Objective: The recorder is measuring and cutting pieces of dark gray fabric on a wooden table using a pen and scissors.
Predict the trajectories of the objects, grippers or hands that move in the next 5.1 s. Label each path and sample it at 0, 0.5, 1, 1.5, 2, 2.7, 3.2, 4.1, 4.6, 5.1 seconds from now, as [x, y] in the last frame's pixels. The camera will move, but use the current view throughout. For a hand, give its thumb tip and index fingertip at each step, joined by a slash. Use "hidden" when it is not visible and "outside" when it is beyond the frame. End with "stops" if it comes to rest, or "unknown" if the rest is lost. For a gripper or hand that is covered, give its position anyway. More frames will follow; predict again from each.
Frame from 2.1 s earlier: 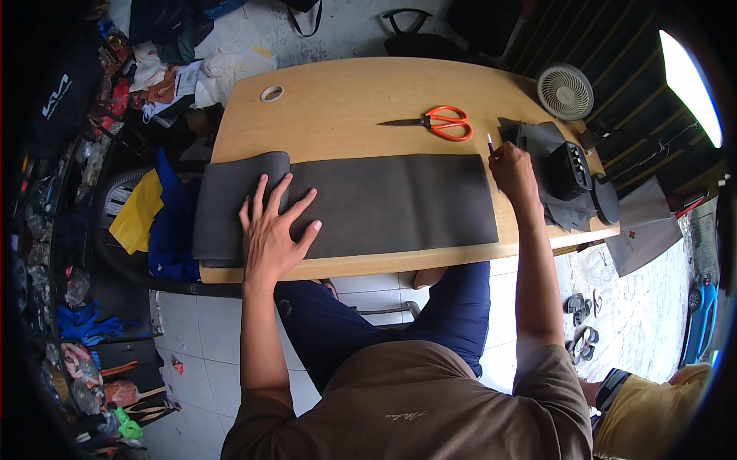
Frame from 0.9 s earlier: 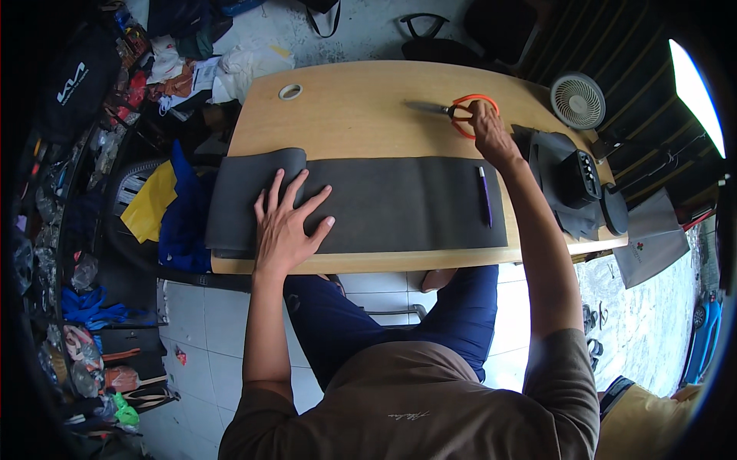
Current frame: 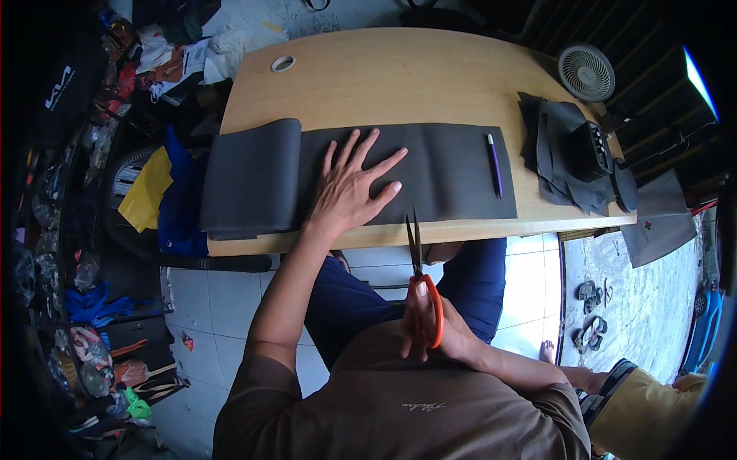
orange-handled scissors: [420, 282] [412, 287] [408, 273] [407, 267] [407, 267] [408, 268] [408, 266] [409, 260] stops
right hand: [413, 279]/[408, 308] [405, 285]/[400, 316] [396, 273]/[394, 301] [393, 274]/[392, 292] [398, 272]/[393, 292] [393, 288]/[391, 290] [401, 266]/[394, 296] [402, 259]/[394, 288] [399, 265]/[395, 292] [401, 257]/[395, 287]

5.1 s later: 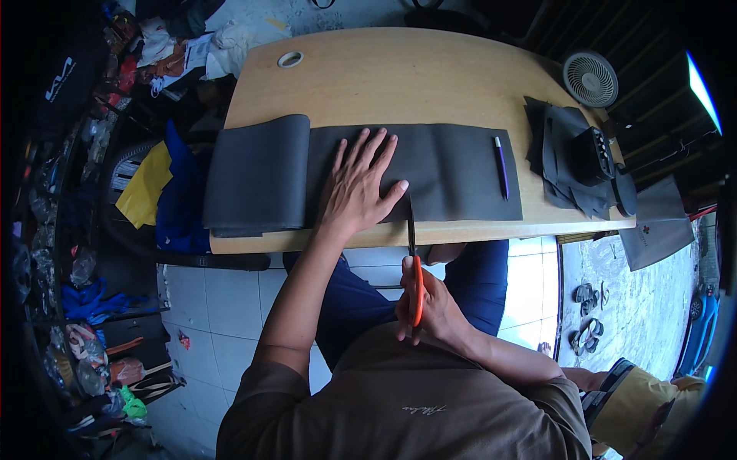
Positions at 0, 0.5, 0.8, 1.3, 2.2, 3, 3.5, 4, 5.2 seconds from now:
orange-handled scissors: [415, 259] [414, 253] [414, 254] [415, 256] [415, 245] [414, 243] stops
right hand: [409, 257]/[400, 287] [410, 251]/[399, 280] [413, 257]/[397, 280] [406, 259]/[400, 284] [412, 242]/[399, 272] [410, 245]/[398, 269] [408, 245]/[399, 272] [410, 234]/[398, 266] [408, 238]/[399, 266]

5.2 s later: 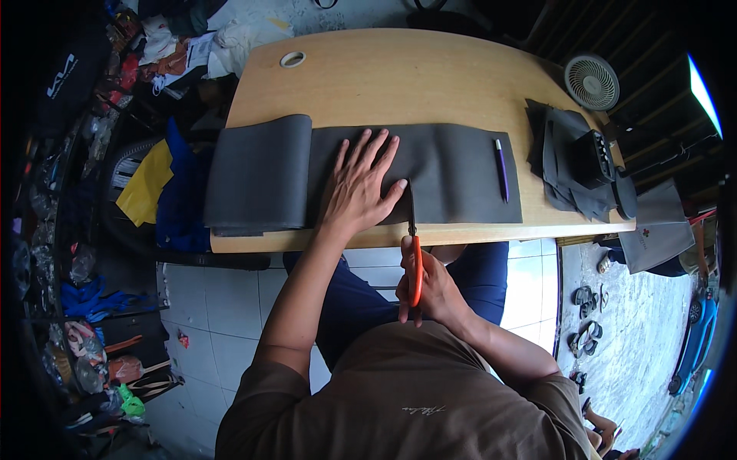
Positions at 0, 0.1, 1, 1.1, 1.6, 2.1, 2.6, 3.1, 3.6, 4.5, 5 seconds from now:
orange-handled scissors: [415, 239] [414, 238] [415, 231] [416, 231] [415, 232] [414, 225] [414, 226] [415, 225] [416, 219] stops
right hand: [409, 240]/[399, 268] [410, 235]/[399, 266] [408, 232]/[398, 255] [409, 235]/[398, 257] [409, 234]/[399, 256] [406, 232]/[397, 249] [406, 228]/[396, 247] [407, 224]/[397, 247] [409, 218]/[397, 239] stops

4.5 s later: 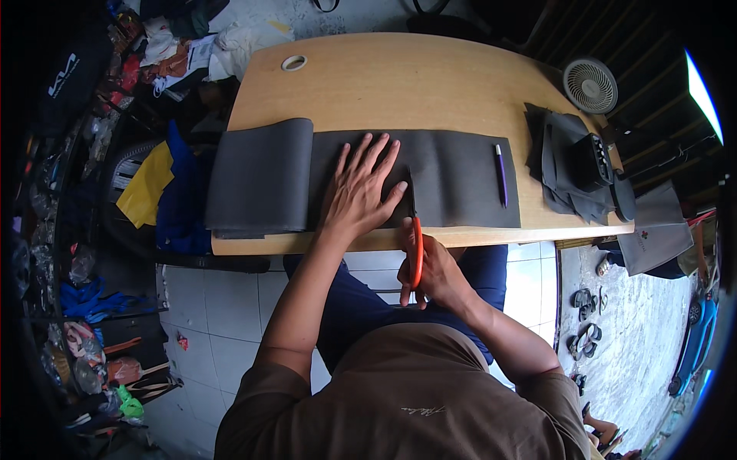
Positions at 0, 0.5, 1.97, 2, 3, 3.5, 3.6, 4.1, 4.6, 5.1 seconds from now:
orange-handled scissors: [416, 222] [416, 217] [416, 211] [416, 211] [415, 209] [416, 207] [416, 207] [415, 201] stops
right hand: [404, 224]/[399, 248] [405, 220]/[401, 243] [404, 216]/[402, 236] [404, 216]/[402, 235] [407, 204]/[401, 237] [411, 197]/[403, 235] [410, 197]/[402, 233] [403, 207]/[401, 225] [408, 195]/[403, 232] [404, 198]/[401, 220]

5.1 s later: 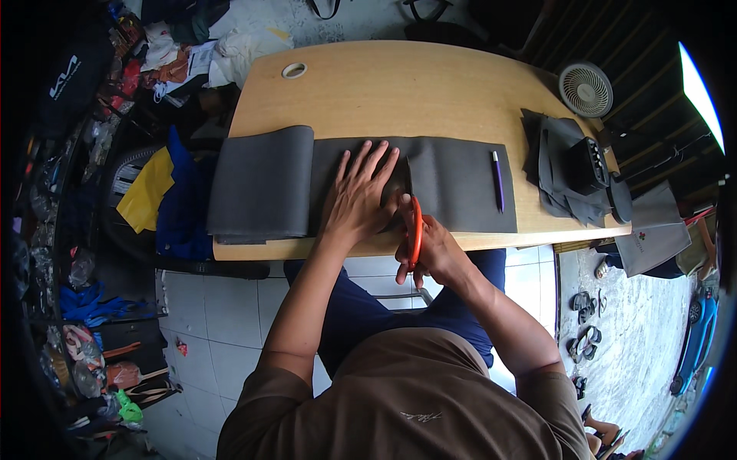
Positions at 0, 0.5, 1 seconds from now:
right hand: [403, 204]/[400, 226] [402, 210]/[398, 224] [406, 190]/[403, 234]

